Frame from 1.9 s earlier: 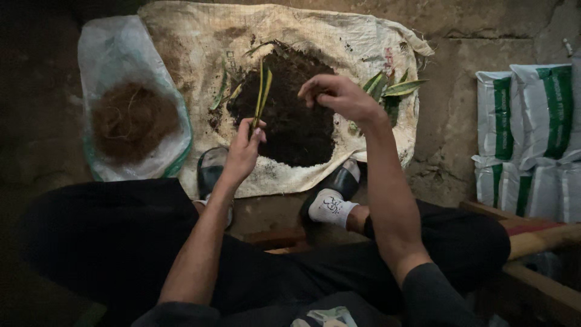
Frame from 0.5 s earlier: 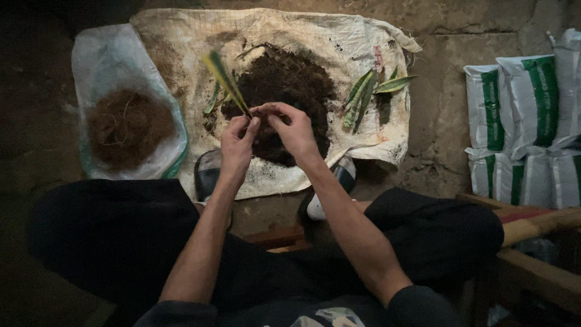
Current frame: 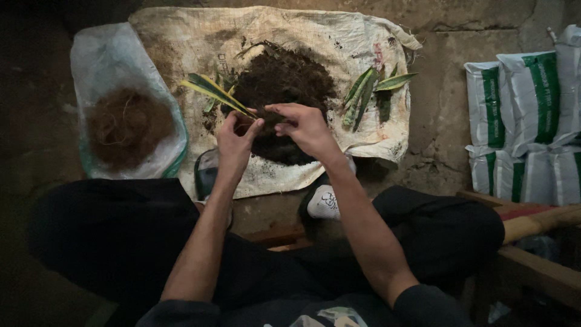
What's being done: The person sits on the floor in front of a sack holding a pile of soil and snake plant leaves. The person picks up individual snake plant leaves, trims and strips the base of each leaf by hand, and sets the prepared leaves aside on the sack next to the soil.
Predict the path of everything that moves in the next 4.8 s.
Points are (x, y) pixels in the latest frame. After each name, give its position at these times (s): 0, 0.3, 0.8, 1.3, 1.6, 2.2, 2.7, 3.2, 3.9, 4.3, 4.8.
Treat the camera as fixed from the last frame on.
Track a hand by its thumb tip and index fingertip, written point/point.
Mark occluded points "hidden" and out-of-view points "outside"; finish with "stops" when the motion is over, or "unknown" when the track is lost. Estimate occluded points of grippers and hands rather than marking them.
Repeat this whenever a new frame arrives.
yellow-edged snake plant cutting: (221, 95) (221, 99) (221, 99) (221, 105) (220, 104) (218, 117) (219, 114) (213, 114) (215, 115) (212, 114) (217, 110)
right hand: (277, 127)/(268, 108) (276, 134)/(269, 112) (267, 129)/(267, 108) (263, 125)/(260, 102) (265, 126)/(260, 102) (266, 127)/(261, 108) (271, 119)/(266, 112) (262, 132)/(257, 107) (264, 130)/(257, 110) (262, 128)/(257, 110) (268, 122)/(265, 109)

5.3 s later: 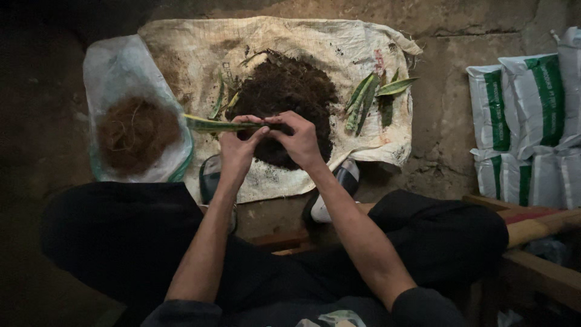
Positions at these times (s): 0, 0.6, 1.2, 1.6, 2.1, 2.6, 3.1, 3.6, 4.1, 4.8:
yellow-edged snake plant cutting: (225, 126) (225, 128) (225, 126) (226, 123) (226, 122) (225, 116) (224, 109) (220, 113) (224, 116) (228, 126)

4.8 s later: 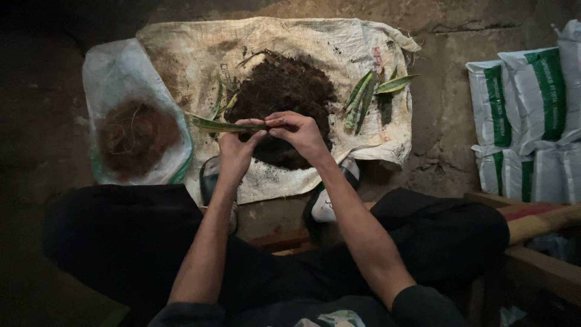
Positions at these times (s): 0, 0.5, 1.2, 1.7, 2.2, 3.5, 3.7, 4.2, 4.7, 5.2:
yellow-edged snake plant cutting: (225, 127) (229, 127) (230, 117) (231, 116) (211, 113) (213, 112) (213, 112) (216, 117) (234, 106) (243, 110)
left hand: (265, 132)/(261, 122) (265, 133)/(262, 119) (265, 131)/(260, 117) (264, 132)/(261, 117) (253, 126)/(244, 123) (252, 126)/(246, 124) (254, 130)/(248, 128) (257, 135)/(250, 134) (269, 129)/(264, 123) (276, 137)/(274, 127)
right hand: (272, 133)/(270, 124) (272, 130)/(271, 125) (271, 131)/(270, 123) (269, 131)/(268, 124) (298, 118)/(297, 115) (287, 131)/(285, 124) (296, 106)/(304, 105) (303, 111)/(303, 107) (298, 124)/(299, 112) (287, 137)/(283, 126)

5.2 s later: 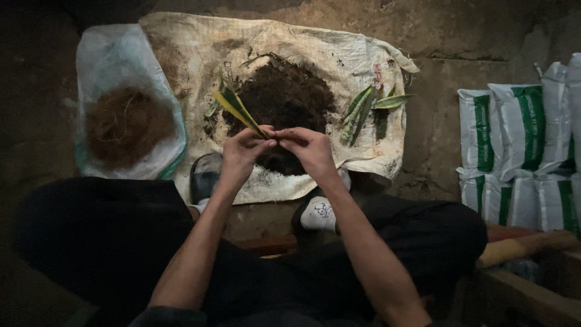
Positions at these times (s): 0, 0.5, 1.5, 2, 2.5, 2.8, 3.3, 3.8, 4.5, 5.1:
yellow-edged snake plant cutting: (241, 113) (242, 111) (237, 122) (242, 121) (241, 116) (242, 118) (245, 119) (241, 137) (237, 135) (237, 134)
right hand: (283, 143)/(280, 133) (279, 155)/(280, 132) (277, 149)/(280, 132) (277, 146)/(281, 133) (278, 149)/(283, 131) (279, 147)/(282, 132) (279, 146)/(282, 133) (285, 143)/(278, 137) (282, 150)/(282, 131) (301, 136)/(295, 120)

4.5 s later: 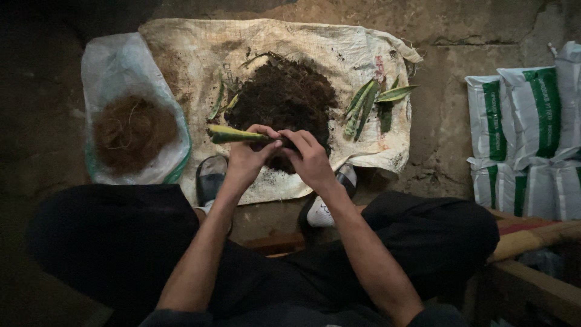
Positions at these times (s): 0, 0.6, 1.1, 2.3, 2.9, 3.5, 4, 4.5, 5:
yellow-edged snake plant cutting: (239, 136) (239, 136) (240, 134) (240, 133) (245, 134) (245, 128) (247, 134) stops
right hand: (284, 149)/(283, 130) (302, 134)/(295, 119) (293, 145)/(290, 134) (286, 147)/(282, 133) (279, 151)/(281, 132) (279, 147)/(281, 134) (283, 143)/(282, 134) (285, 144)/(285, 137) (287, 141)/(284, 140)

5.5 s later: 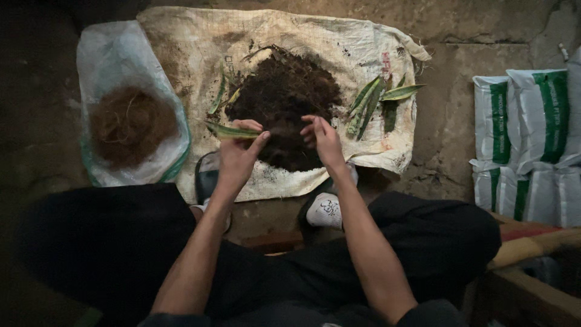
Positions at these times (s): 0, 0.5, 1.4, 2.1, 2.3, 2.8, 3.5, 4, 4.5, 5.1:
yellow-edged snake plant cutting: (236, 133) (215, 145) (212, 148) (228, 127) (233, 126) (239, 125) (240, 117) (245, 115) (246, 117) (251, 116)
small clump of dark soil: hidden hidden hidden (315, 124) (321, 123) (305, 126) (289, 134) (291, 144) stops
left hand: (267, 135)/(258, 134) (249, 137)/(245, 144) (244, 140)/(243, 146) (271, 137)/(260, 124) (275, 139)/(266, 125) (280, 143)/(273, 129) (279, 141)/(273, 129) (282, 143)/(278, 130) (286, 142)/(280, 131) (287, 143)/(285, 134)
right hand: (314, 115)/(301, 116) (290, 156)/(291, 147) (291, 131)/(289, 117) (313, 134)/(302, 120) (319, 132)/(314, 119) (299, 136)/(297, 118) (293, 145)/(290, 125) (288, 153)/(289, 128) stops

